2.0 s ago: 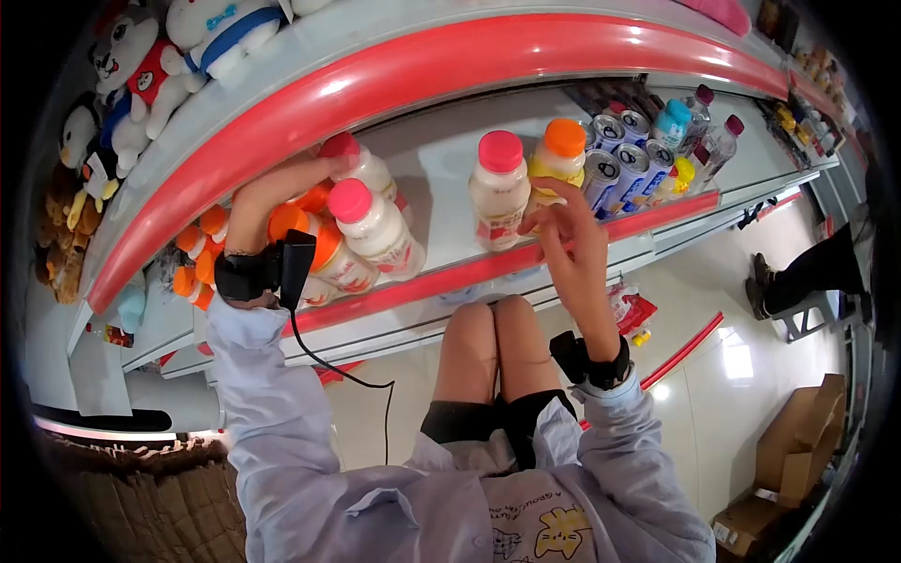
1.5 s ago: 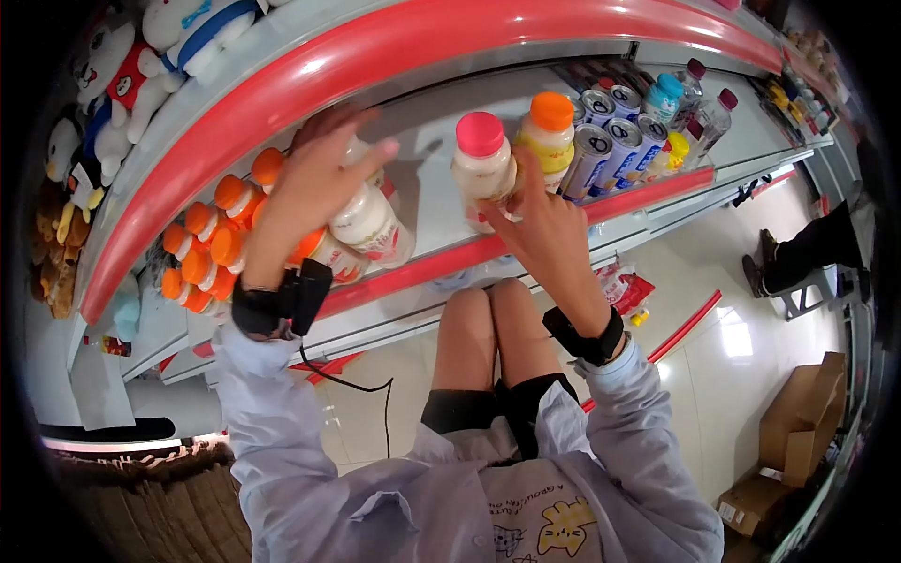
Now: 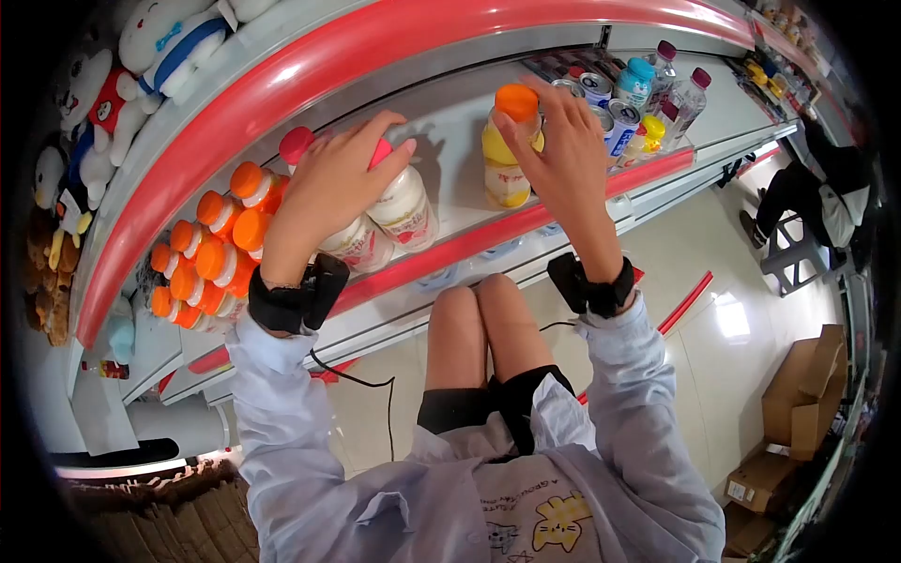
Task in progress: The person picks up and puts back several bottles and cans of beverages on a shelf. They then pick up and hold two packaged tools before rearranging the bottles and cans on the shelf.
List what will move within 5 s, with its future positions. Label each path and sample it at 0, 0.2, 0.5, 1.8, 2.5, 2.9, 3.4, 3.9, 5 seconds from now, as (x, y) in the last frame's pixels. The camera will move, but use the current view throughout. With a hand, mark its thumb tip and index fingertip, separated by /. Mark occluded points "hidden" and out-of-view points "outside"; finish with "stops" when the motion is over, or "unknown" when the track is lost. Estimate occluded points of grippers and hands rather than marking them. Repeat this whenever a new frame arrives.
white drink bottle with pink cap: (400, 201) (399, 200) (403, 205) (414, 188) stops
yellow drink bottle with orange cap: (508, 149) (499, 151) (449, 177) (470, 168) (434, 137) (412, 140) (394, 129) (374, 120) (374, 120)
blue and white can: (557, 149) (557, 149) (557, 149) (515, 163) (514, 166) (510, 166) (467, 175) (430, 147) (460, 179)
left hand: (411, 147)/(396, 128) (408, 149)/(395, 128) (407, 148)/(395, 122) (483, 145)/(461, 120) (429, 117)/(407, 87) (391, 143)/(374, 118) (382, 109)/(364, 102) (396, 111)/(383, 124) (458, 195)/(457, 165)
right hand: (505, 119)/(532, 87) (478, 120)/(509, 96) (418, 143)/(456, 109) (512, 169)/(523, 131) (520, 203)/(545, 139) (511, 202)/(534, 144) (467, 211)/(484, 160) (427, 184)/(446, 143) (527, 104)/(530, 72)

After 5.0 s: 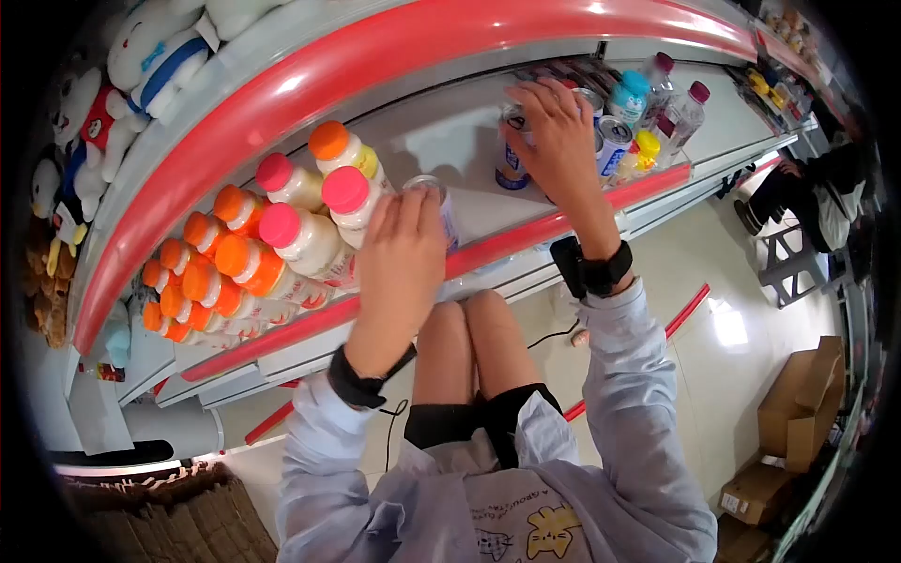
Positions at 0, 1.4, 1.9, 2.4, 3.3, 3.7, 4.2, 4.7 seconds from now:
blue and white can: (514, 149) (403, 170) (405, 162) stops
blue and white can: (574, 161) (574, 161) (570, 164) (531, 181) (472, 202) stops
blue and white can: (550, 130) (550, 130) (550, 130) (550, 130) (550, 130) (550, 130) (537, 142) (478, 143)
left hand: (434, 224)/(433, 192) (431, 247)/(431, 194) (445, 191)/(413, 182) (431, 181)/(414, 184) (435, 213)/(426, 183) stops
right hand: (510, 125)/(513, 91) (441, 179)/(434, 182) (584, 153)/(589, 123) (520, 171)/(543, 136) (479, 222)/(484, 158) (492, 219)/(497, 163) (528, 130)/(538, 94) (504, 127)/(488, 136)

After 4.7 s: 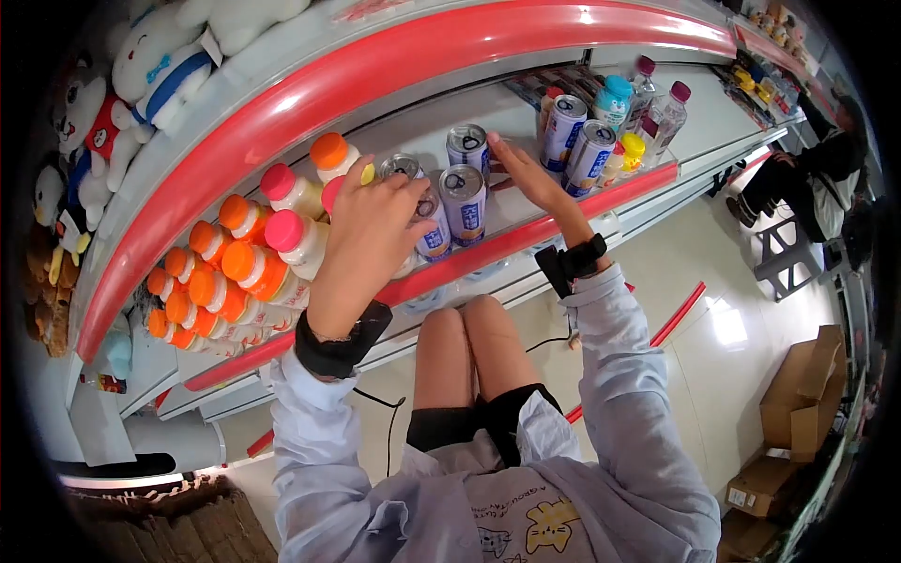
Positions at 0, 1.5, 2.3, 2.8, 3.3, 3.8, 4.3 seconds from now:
blue and white can: (469, 151) (438, 158) stops
blue and white can: (588, 158) (577, 165) (507, 189) (505, 185) (505, 185) (503, 188) (508, 174)
blue and white can: (562, 132) (562, 132) (562, 132) (559, 132) (482, 140) stops
left hand: (426, 221)/(422, 186) (430, 220)/(445, 180) (430, 222)/(445, 182) (429, 223)/(442, 181) (424, 221)/(436, 184) (437, 220)/(448, 172) (516, 196)/(513, 140)
right hand: (493, 135)/(478, 144) (572, 168)/(598, 150) (518, 219)/(523, 186) (553, 117)/(567, 93) (503, 118)/(499, 133) (513, 138)/(488, 148) (509, 156)/(482, 159)

